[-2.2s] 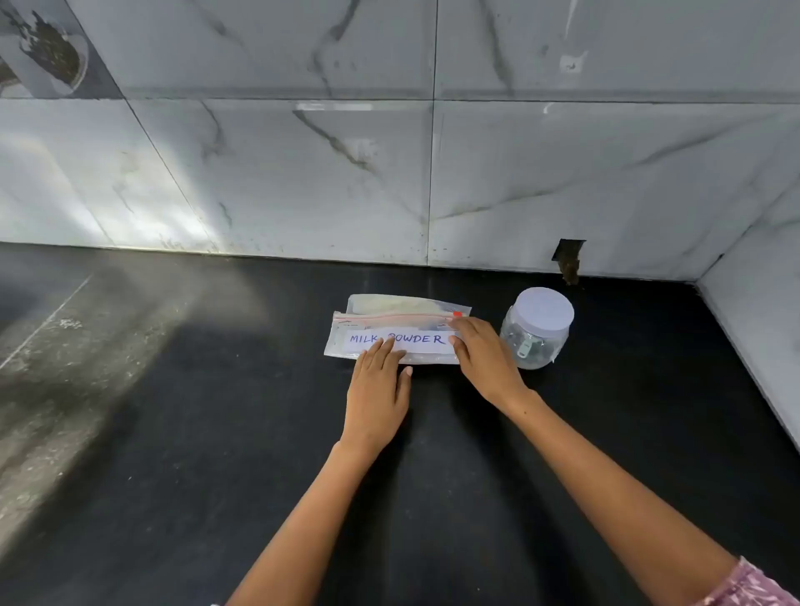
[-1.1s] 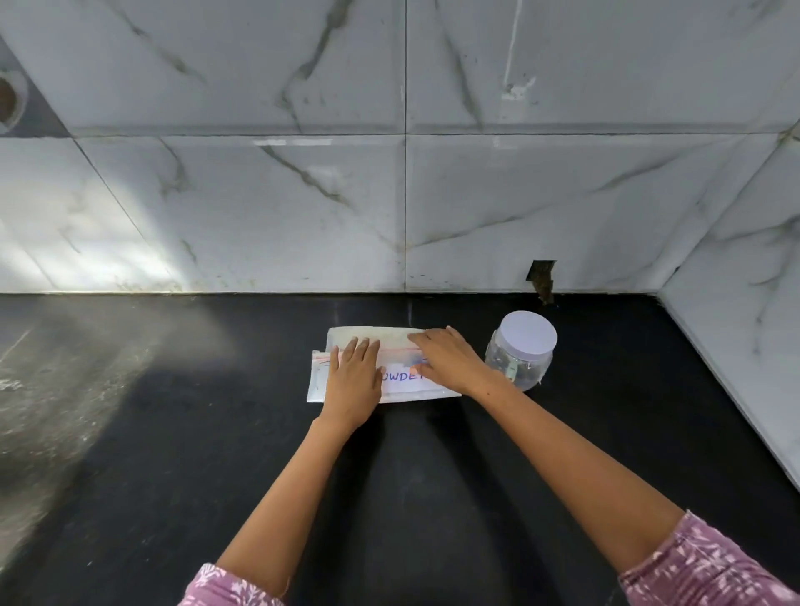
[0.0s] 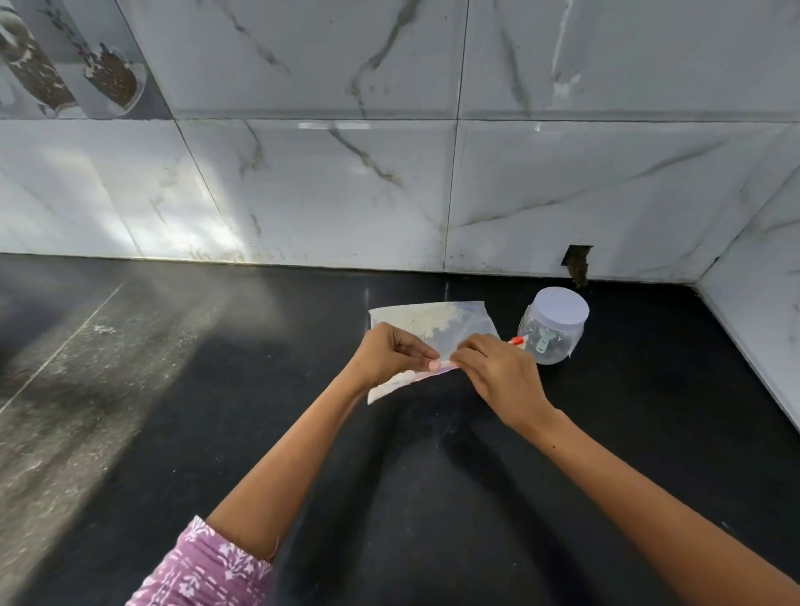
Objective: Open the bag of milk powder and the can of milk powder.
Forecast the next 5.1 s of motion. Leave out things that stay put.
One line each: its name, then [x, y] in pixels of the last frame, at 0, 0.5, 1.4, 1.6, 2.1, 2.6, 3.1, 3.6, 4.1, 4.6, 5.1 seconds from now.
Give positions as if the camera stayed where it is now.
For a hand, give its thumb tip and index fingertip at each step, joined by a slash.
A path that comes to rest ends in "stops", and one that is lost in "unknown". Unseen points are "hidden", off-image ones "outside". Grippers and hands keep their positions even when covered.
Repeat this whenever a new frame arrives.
clear zip bag of milk powder: [432, 342] [446, 338] [446, 341] [447, 339] [453, 335] [455, 344] [461, 364] [455, 375] stops
clear plastic jar: [550, 332] [550, 332] [550, 332] [550, 332] [550, 332] [550, 332] [550, 332] [550, 332] [552, 319] [575, 425] [568, 464]
white round jar lid: [560, 306] [560, 306] [560, 306] [560, 306] [560, 306] [560, 306] [560, 306] [560, 306] [562, 296] [589, 390] [583, 444]
left hand: [438, 367]/[435, 356] [446, 353]/[446, 345] [456, 348]/[462, 334] [459, 344]/[461, 328] [441, 342]/[453, 317] [423, 371]/[465, 326] [470, 426]/[496, 398] [522, 391]/[521, 365] [538, 368]/[517, 333] [614, 455]/[576, 378] [604, 510]/[572, 413]
right hand: [462, 365]/[459, 362] [470, 367]/[468, 349] [477, 343]/[480, 332] [480, 339]/[486, 332] [496, 369]/[492, 357] [513, 367]/[518, 333] [532, 418]/[527, 400] [553, 357]/[567, 339] [535, 305]/[567, 290] [552, 399]/[583, 353] [560, 462]/[585, 405]

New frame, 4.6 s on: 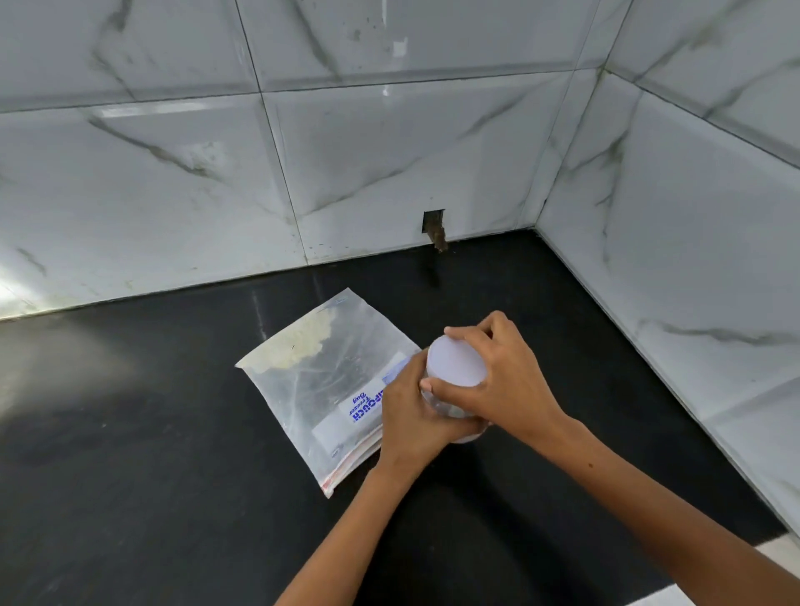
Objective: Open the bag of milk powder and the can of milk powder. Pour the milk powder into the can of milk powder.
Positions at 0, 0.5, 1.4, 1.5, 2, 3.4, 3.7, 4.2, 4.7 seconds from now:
clear zip bag of milk powder: [335, 385] [335, 385] [335, 385] [335, 385] [335, 385] [345, 373] [339, 369] [335, 347] [314, 316]
clear plastic jar: [455, 397] [458, 436] [451, 436] [449, 435] [456, 439] [462, 432] stops
white round jar lid: [458, 362] [464, 415] [460, 416] [459, 415] [461, 411] [522, 437] stops
left hand: [491, 417]/[446, 352] [493, 470]/[451, 386] [488, 467]/[436, 398] [487, 467]/[437, 401] [489, 467]/[440, 404] [388, 425]/[378, 427] [390, 446]/[376, 425] [314, 396]/[335, 393] [281, 328]/[297, 318]
right hand: [425, 385]/[446, 326] [445, 444]/[460, 375] [445, 453]/[437, 388] [437, 461]/[442, 380] [438, 442]/[453, 379] [455, 365]/[455, 362] [434, 368]/[430, 369] [402, 311]/[394, 313] [351, 269]/[364, 235]

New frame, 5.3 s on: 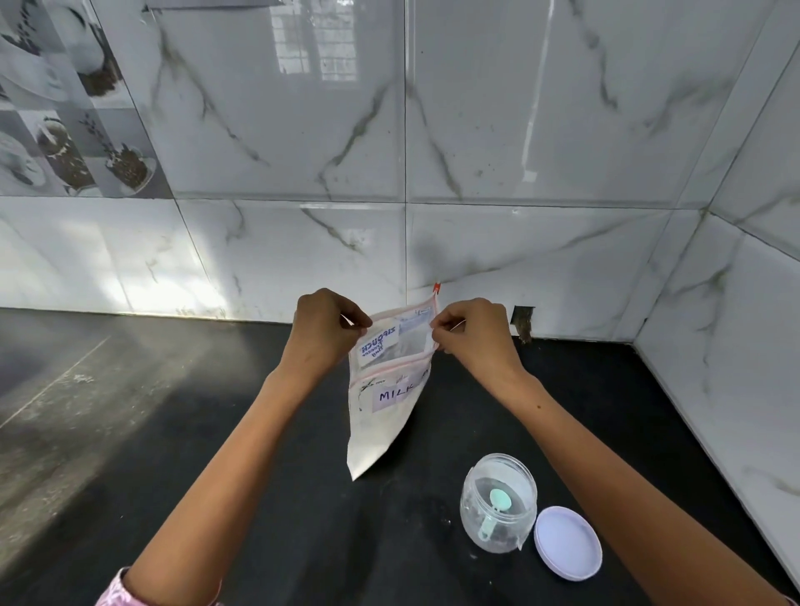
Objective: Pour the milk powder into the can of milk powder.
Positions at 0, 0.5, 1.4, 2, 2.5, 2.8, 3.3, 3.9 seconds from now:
clear zip bag of milk powder: [390, 381] [399, 407] [403, 407] [394, 376] [448, 372] [493, 398] [509, 411] [506, 408]
clear plastic jar: [499, 504] [499, 504] [468, 469] [419, 466] stops
left hand: [356, 329]/[368, 326] [393, 399]/[385, 394] [386, 397]/[382, 400] [371, 330]/[371, 332] [402, 309]/[410, 306] [456, 340]/[462, 332] [472, 344]/[478, 342] [547, 339]/[548, 346]
right hand: [439, 330]/[431, 331] [441, 349]/[440, 322] [459, 493]/[464, 414] [409, 428]/[438, 379] [479, 314]/[481, 315] [490, 340]/[494, 336] [567, 369]/[569, 360] [568, 356]/[577, 331]

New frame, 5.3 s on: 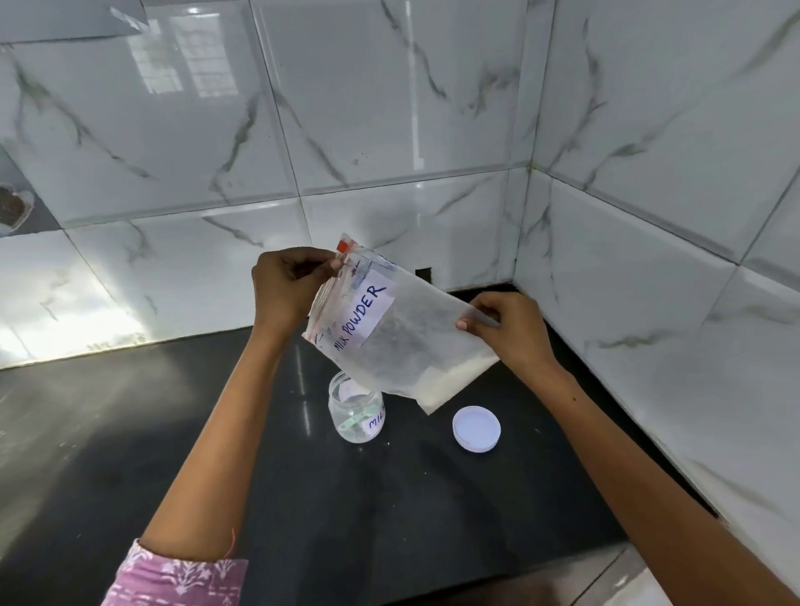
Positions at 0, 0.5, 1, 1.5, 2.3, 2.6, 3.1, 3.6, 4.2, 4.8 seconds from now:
clear zip bag of milk powder: [398, 331] [418, 349] [407, 342] [419, 344] [414, 341] [403, 338] [404, 314] [402, 314] [407, 353] [408, 353]
left hand: [339, 263]/[339, 256] [380, 271]/[382, 262] [366, 263]/[365, 250] [365, 258]/[364, 245] [331, 330]/[336, 327] [329, 365]/[332, 355] [326, 342]/[325, 331] [332, 356]/[333, 351] [331, 363]/[332, 357] [329, 364]/[330, 358]
right hand: [458, 321]/[467, 324] [471, 410]/[488, 389] [452, 392]/[455, 388] [445, 413]/[451, 392] [475, 351]/[478, 343] [466, 336]/[471, 332] [471, 316]/[476, 317] [466, 307]/[469, 309] [475, 321]/[466, 322] [466, 339]/[465, 328]

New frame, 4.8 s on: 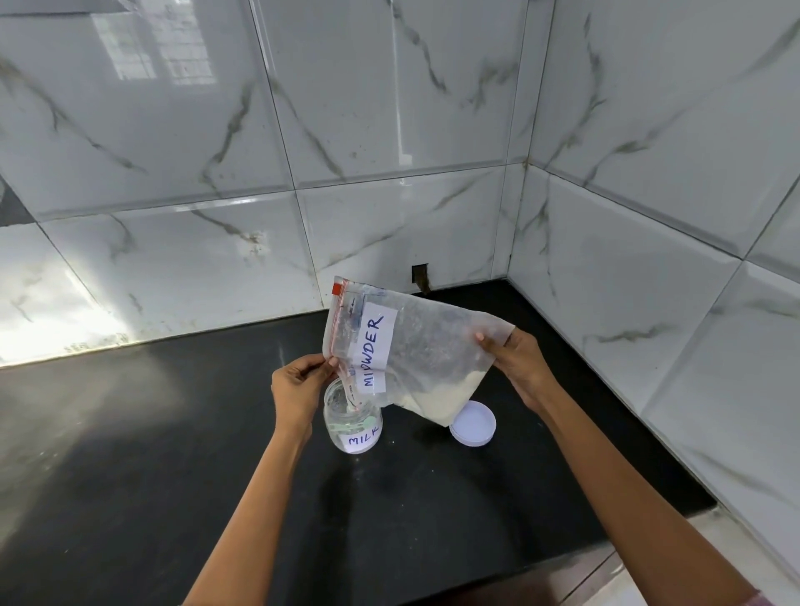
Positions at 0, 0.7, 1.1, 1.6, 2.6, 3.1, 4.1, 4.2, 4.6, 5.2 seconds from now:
clear zip bag of milk powder: [416, 350] [394, 330] [397, 316] [394, 306] [387, 302] [383, 298] [378, 307] [379, 307] [383, 303] [377, 308]
left hand: [334, 363]/[335, 356] [320, 367]/[320, 358] [323, 359]/[322, 349] [322, 361]/[322, 352] [318, 361]/[319, 355] [313, 363]/[321, 363] [317, 378]/[312, 372] [317, 379]/[313, 374] [318, 379]/[316, 373] [318, 379]/[334, 373]
right hand: [476, 335]/[473, 323] [467, 373]/[465, 372] [463, 365]/[460, 346] [467, 337]/[460, 329] [451, 349]/[449, 336] [450, 338]/[449, 325] [443, 324]/[439, 313] [442, 322]/[436, 310] [439, 318]/[433, 307] [426, 322]/[418, 309]

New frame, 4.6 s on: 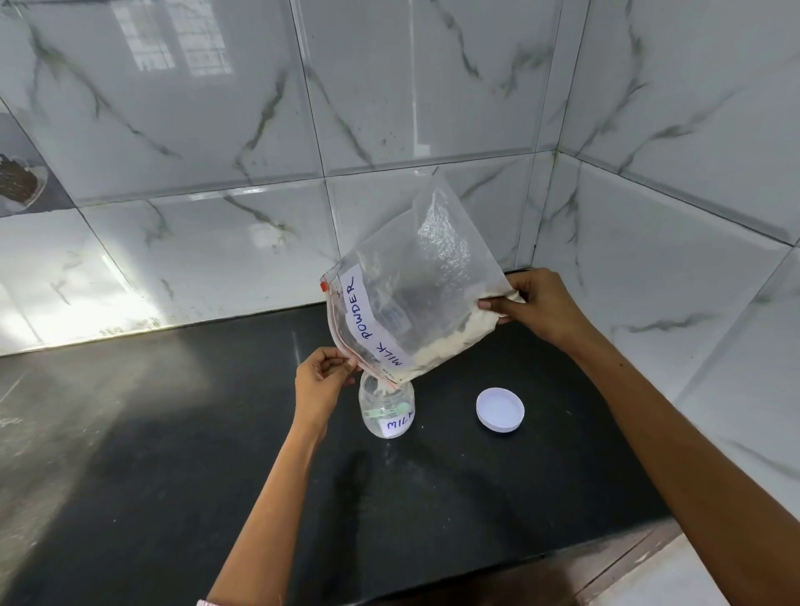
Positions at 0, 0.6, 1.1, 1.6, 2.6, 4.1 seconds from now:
clear zip bag of milk powder: [420, 287] [414, 292] [402, 291] [395, 294] [394, 289] [382, 291]
left hand: [353, 363]/[351, 356] [353, 362]/[368, 357] [356, 369]/[363, 365] [357, 376]/[363, 374] stops
right hand: [479, 302]/[475, 291] [467, 306]/[460, 293] [474, 296]/[467, 292] [467, 289]/[465, 293] [485, 288]/[480, 282] [462, 264]/[458, 273]

